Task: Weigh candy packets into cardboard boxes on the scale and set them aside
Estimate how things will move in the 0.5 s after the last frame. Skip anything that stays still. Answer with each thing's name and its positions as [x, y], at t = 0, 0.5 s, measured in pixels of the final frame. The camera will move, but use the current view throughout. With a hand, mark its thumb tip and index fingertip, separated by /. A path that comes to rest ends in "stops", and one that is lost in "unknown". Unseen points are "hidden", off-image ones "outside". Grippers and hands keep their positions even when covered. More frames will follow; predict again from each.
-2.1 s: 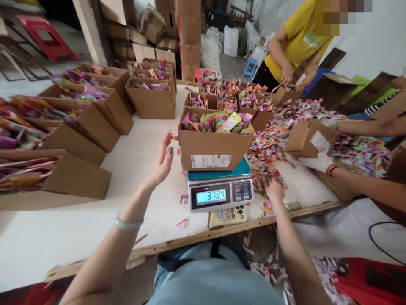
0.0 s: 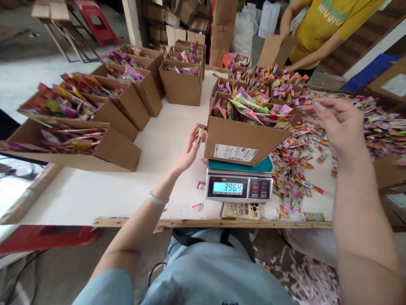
right hand: [314, 108]/[311, 103] [280, 178]/[281, 175]

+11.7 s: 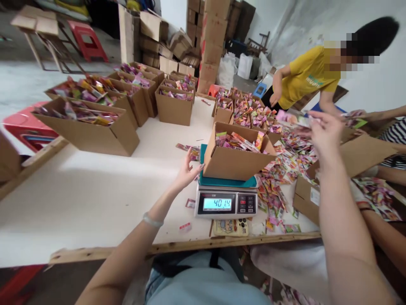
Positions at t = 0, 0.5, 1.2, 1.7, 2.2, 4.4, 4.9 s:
plain cardboard candy box: [236, 154] [200, 157] [95, 133] stops
cardboard candy box with white label: hidden hidden [248, 150] [248, 150] [248, 150] [177, 152] [78, 158]
left hand: [203, 165]/[192, 147] [174, 177]/[169, 163] [96, 165]/[40, 166] [196, 151]/[184, 130] [234, 147]/[229, 122] [155, 174]/[150, 168] [86, 173]/[40, 160]
right hand: [299, 124]/[301, 118] [220, 137]/[221, 136] [232, 173]/[236, 157] [269, 185]/[270, 182] [257, 131]/[261, 123] unknown

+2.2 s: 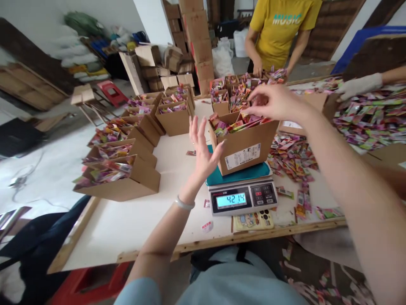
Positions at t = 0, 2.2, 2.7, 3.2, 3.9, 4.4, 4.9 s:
cardboard candy box with white label: [244, 142] [183, 162] [117, 186] [125, 183] stops
left hand: [222, 145]/[208, 121] [169, 185]/[167, 180] [125, 195]/[98, 193] [184, 153]/[164, 132] [231, 149]/[210, 118] [226, 156]/[204, 120] [225, 155]/[203, 120]

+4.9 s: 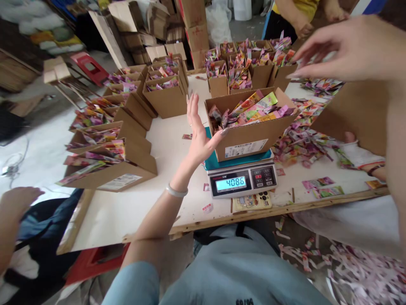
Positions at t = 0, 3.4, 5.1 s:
cardboard candy box with white label: [249, 125] [249, 125] [192, 149]
left hand: [223, 137]/[196, 96] [208, 145]/[187, 102] [175, 180]/[179, 163]
right hand: [286, 82]/[286, 73] [282, 136]/[287, 124] [197, 124]/[189, 109]

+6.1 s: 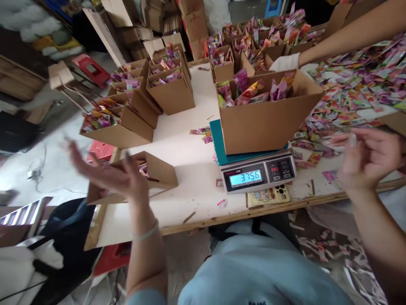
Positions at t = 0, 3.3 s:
left hand: [129, 163]/[66, 150] [256, 95]/[252, 104]
right hand: [346, 141]/[347, 128] [252, 115]/[276, 106]

